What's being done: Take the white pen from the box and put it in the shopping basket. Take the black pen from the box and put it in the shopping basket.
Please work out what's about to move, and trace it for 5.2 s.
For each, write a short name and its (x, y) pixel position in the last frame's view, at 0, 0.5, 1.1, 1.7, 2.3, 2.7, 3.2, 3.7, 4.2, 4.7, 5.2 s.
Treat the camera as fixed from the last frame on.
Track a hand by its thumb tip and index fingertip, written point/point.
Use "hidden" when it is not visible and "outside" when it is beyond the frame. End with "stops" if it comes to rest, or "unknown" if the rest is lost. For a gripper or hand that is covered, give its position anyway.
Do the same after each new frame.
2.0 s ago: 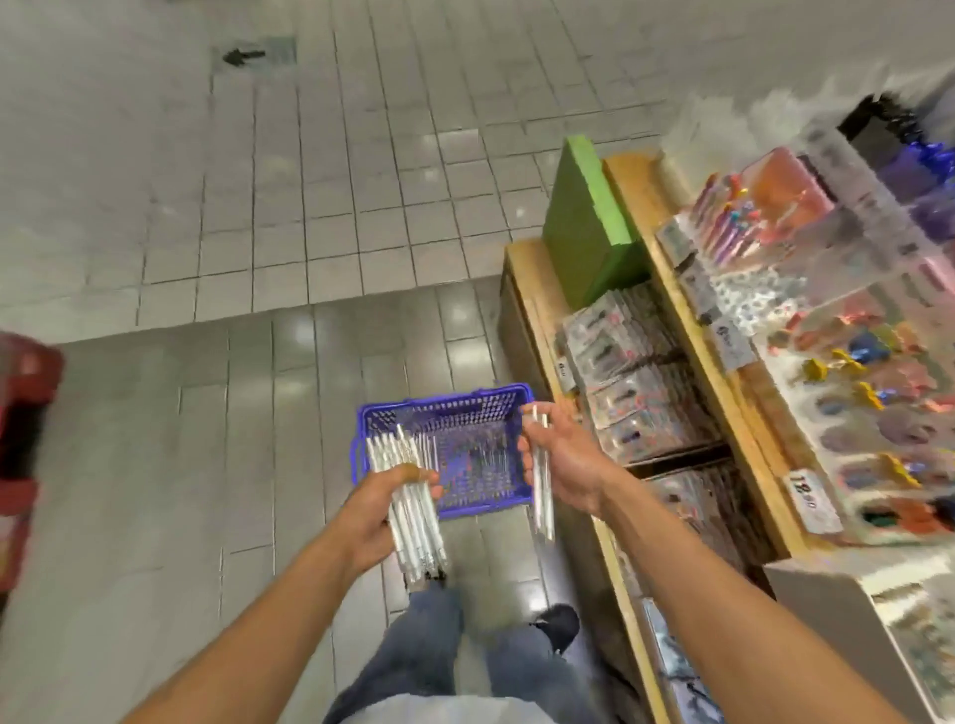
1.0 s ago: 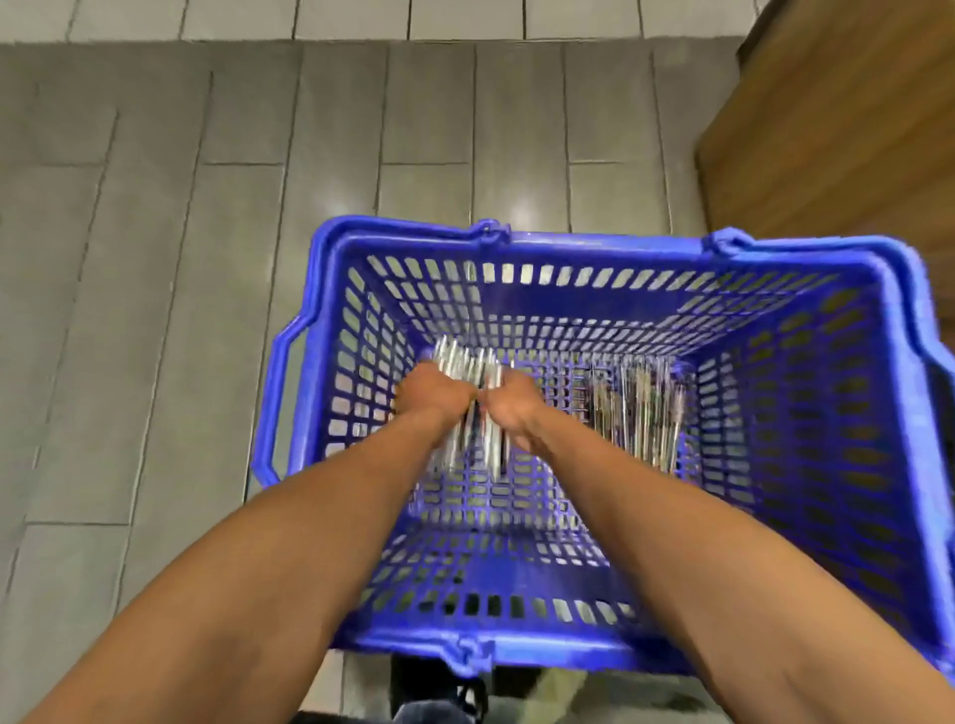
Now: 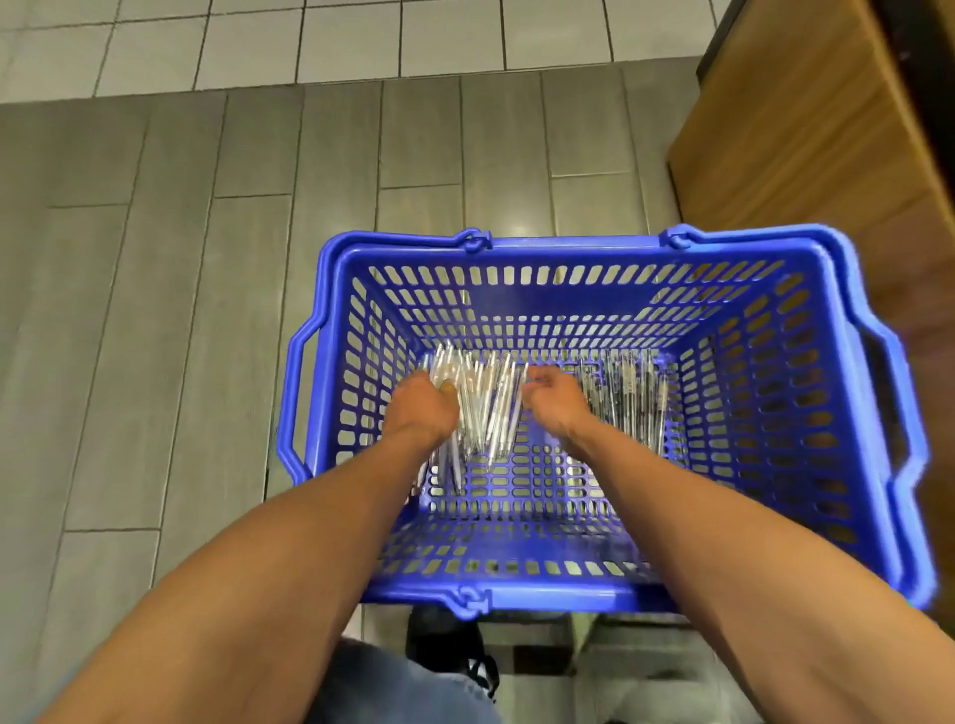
left hand: (447, 380)/(425, 378) (420, 365)/(495, 411) unknown
right hand: (529, 397)/(527, 374) outside/(899, 409) unknown

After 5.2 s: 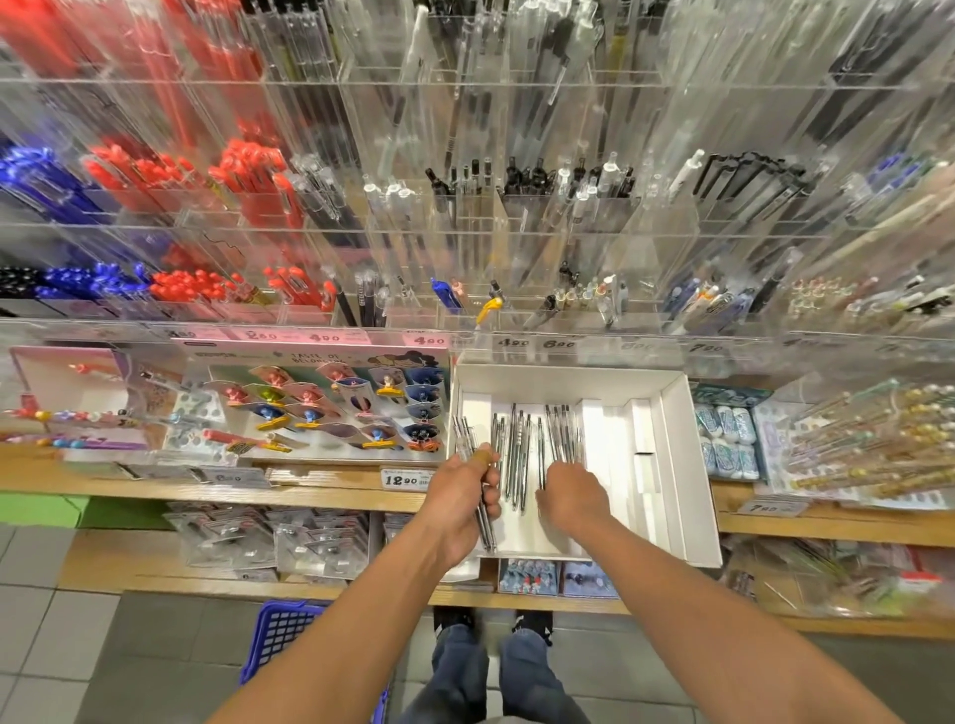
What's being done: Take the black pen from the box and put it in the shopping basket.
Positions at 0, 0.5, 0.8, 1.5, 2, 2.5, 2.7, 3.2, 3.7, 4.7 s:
bunch of black pens: (476, 485) (479, 483) (480, 486) (492, 475) (477, 484) (479, 486) (481, 486) (485, 484) (494, 480) (493, 484)
left hand: (488, 454)/(496, 460) (495, 455)/(502, 456) (494, 460)/(502, 459) (523, 442)/(518, 455) (500, 456)/(503, 459) (503, 460)/(506, 463) (516, 456)/(506, 463) (517, 456)/(511, 468) (530, 443)/(503, 455) (534, 451)/(514, 466)
right hand: (551, 492)/(552, 501) (555, 496)/(555, 505) (564, 498)/(553, 489) (501, 499)/(515, 507) (568, 514)/(570, 516) (565, 524)/(562, 526) (551, 491)/(556, 505) (565, 486)/(573, 477) (512, 487)/(519, 484) (516, 497)/(520, 485)

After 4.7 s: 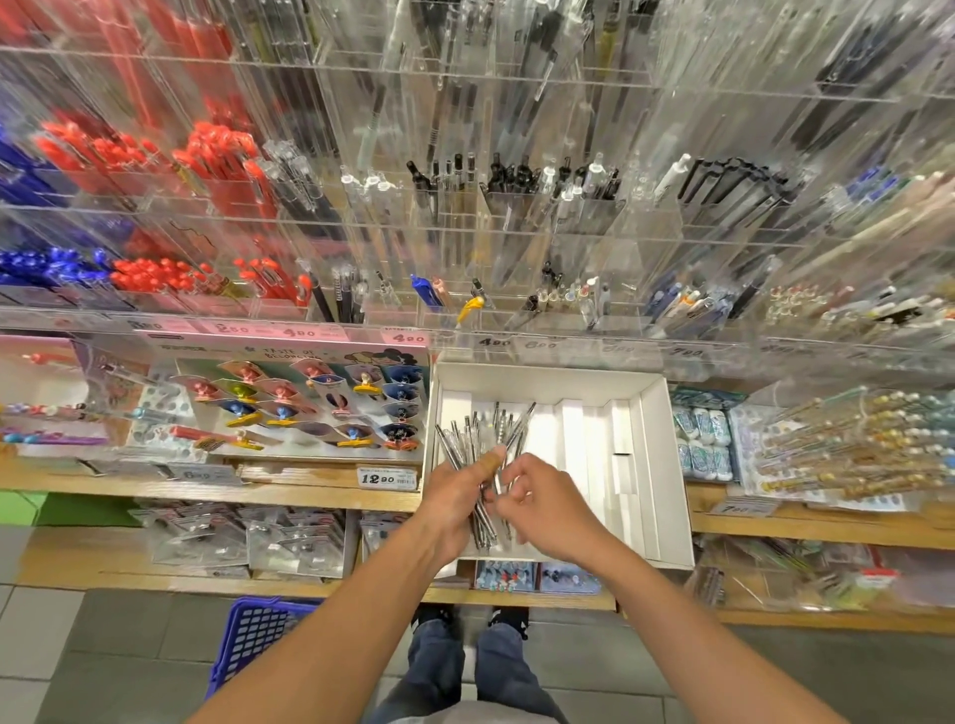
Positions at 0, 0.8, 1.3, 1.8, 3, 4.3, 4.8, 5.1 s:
bunch of black pens: (472, 482) (465, 480) (466, 481) (465, 487) (452, 491) (421, 501) stops
left hand: (512, 452)/(492, 466) (496, 461)/(486, 466) (494, 470)/(490, 468) (500, 462)/(483, 469) (493, 472)/(475, 468) (456, 472)/(461, 475) (469, 493)/(464, 483) (459, 493)/(454, 479)
right hand: (493, 499)/(497, 486) (506, 452)/(512, 471) (521, 454)/(526, 462) (486, 480)/(489, 468) (487, 489)/(485, 464) (448, 499)/(459, 486) (497, 445)/(505, 447) (509, 470)/(516, 472)

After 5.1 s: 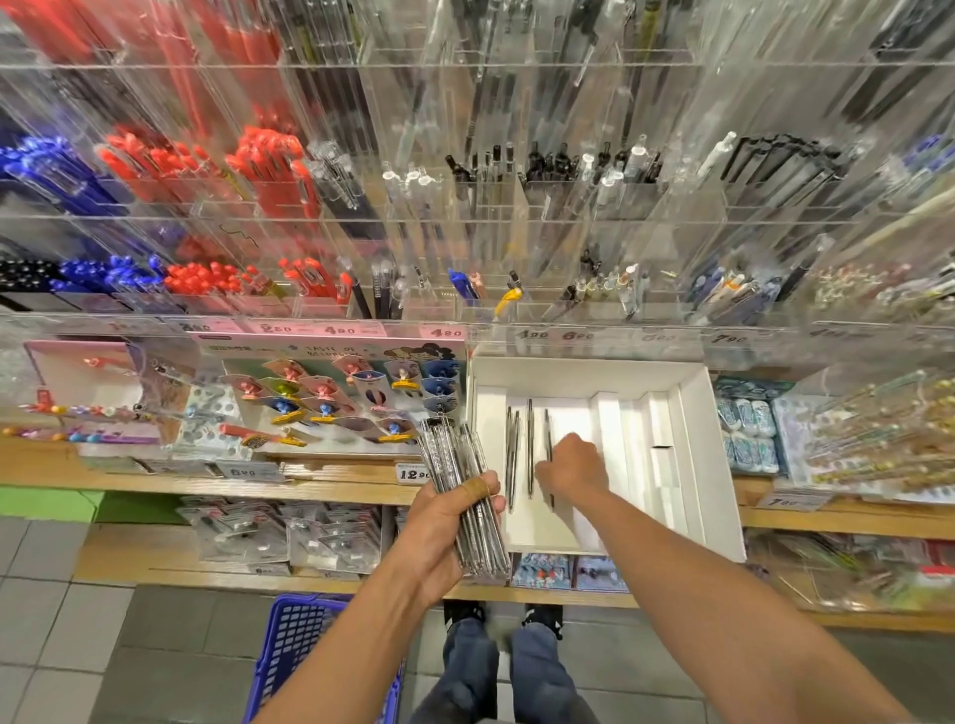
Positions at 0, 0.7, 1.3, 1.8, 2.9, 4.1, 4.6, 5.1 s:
bunch of black pens: (466, 497) (475, 491) (455, 494) (465, 475) (452, 491) (426, 511) (403, 550) (340, 708)
single black pen: hidden hidden hidden hidden (532, 460) (534, 455) (563, 480) (455, 512)
left hand: (503, 484)/(494, 472) (515, 475)/(517, 480) (483, 480)/(490, 476) (501, 458)/(504, 461) (487, 481)/(491, 483) (454, 497)/(461, 492) (428, 534)/(434, 526) (356, 691)/(370, 662)
right hand: (546, 465)/(554, 467) (496, 497)/(502, 494) (536, 468)/(550, 469) (474, 516)/(478, 496) (537, 464)/(543, 464) (525, 434)/(537, 434) (555, 467)/(578, 445) (441, 501)/(419, 500)

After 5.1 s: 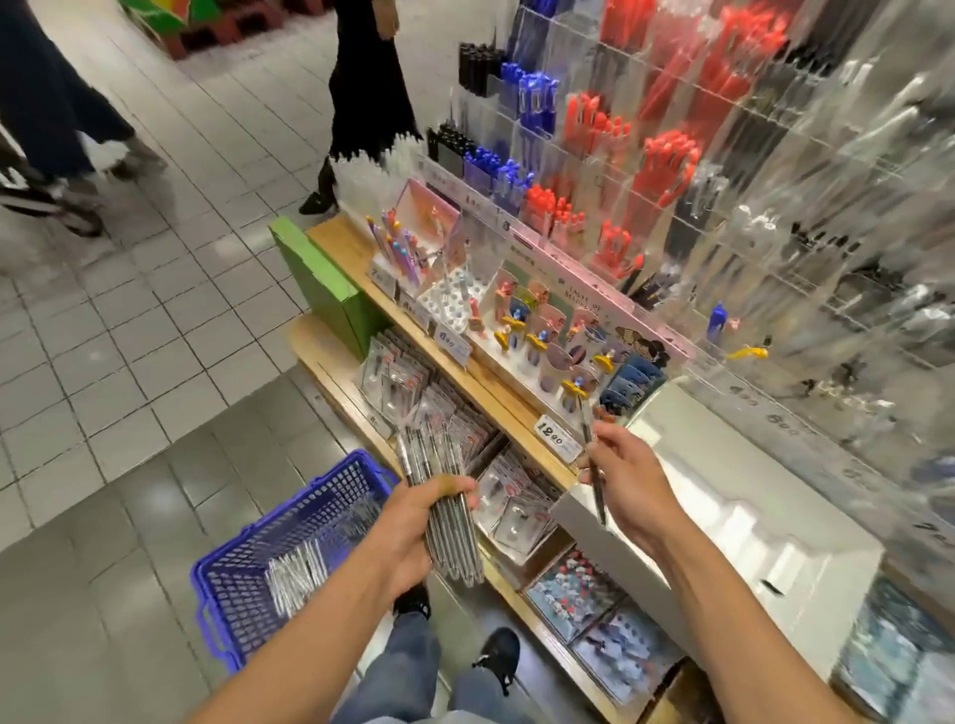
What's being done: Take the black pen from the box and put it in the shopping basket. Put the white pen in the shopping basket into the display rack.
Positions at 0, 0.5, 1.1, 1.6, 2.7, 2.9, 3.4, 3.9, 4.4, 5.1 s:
blue shopping basket: (306, 560) (306, 560) (306, 560) (306, 560) (306, 560) (306, 560) (304, 559) (258, 576) (71, 629) outside
bunch of black pens: (440, 502) (250, 544) (330, 566) (364, 533) stops
single black pen: (592, 461) (325, 493) (358, 536) (375, 524) hidden hidden hidden hidden hidden hidden
left hand: (476, 490)/(481, 491) (252, 529)/(259, 525) (324, 548)/(312, 560) (363, 531)/(342, 536) (325, 569)/(327, 564) (297, 583)/(298, 578) (232, 627)/(215, 642) (168, 654)/(169, 675) outside outside
right hand: (589, 445)/(577, 432) (315, 477)/(305, 476) (351, 530)/(349, 523) (369, 522)/(371, 514) (376, 515)/(373, 511) (387, 501)/(392, 487) (385, 504)/(403, 503) (350, 504)/(367, 500) (210, 478)/(233, 479) outside

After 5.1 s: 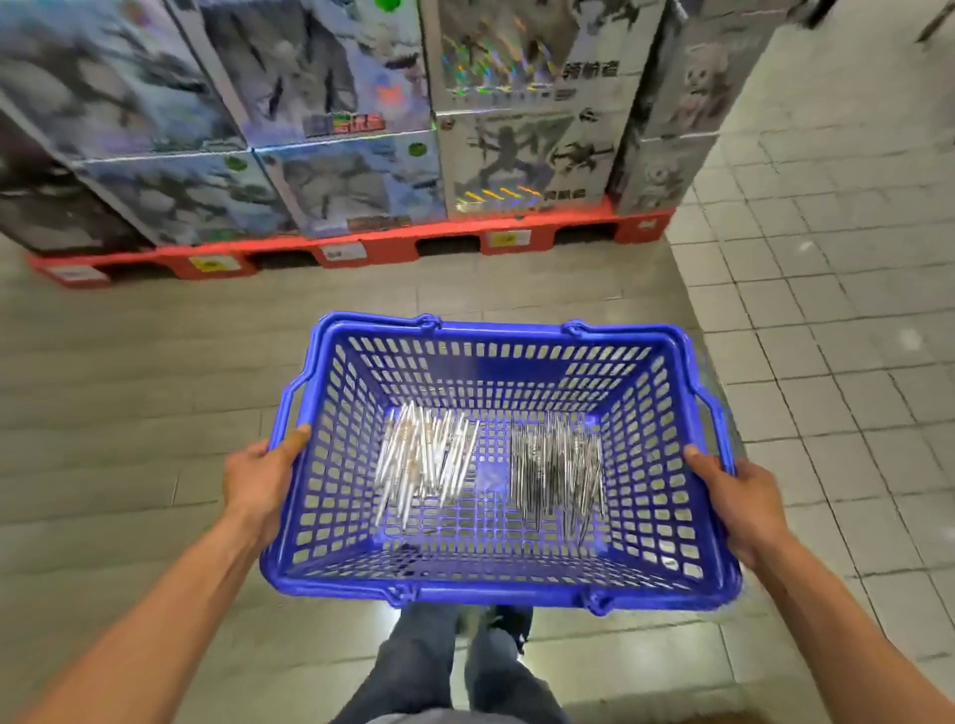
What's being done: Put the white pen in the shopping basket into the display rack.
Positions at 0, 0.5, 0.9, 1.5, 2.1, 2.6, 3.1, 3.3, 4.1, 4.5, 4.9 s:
blue shopping basket: (497, 463) (202, 489) outside outside outside outside outside outside hidden hidden hidden
left hand: (312, 429)/(310, 452) outside outside outside outside outside outside outside unknown
right hand: (683, 451)/(684, 472) (367, 365)/(383, 379) (109, 362)/(141, 371) outside outside outside outside outside unknown

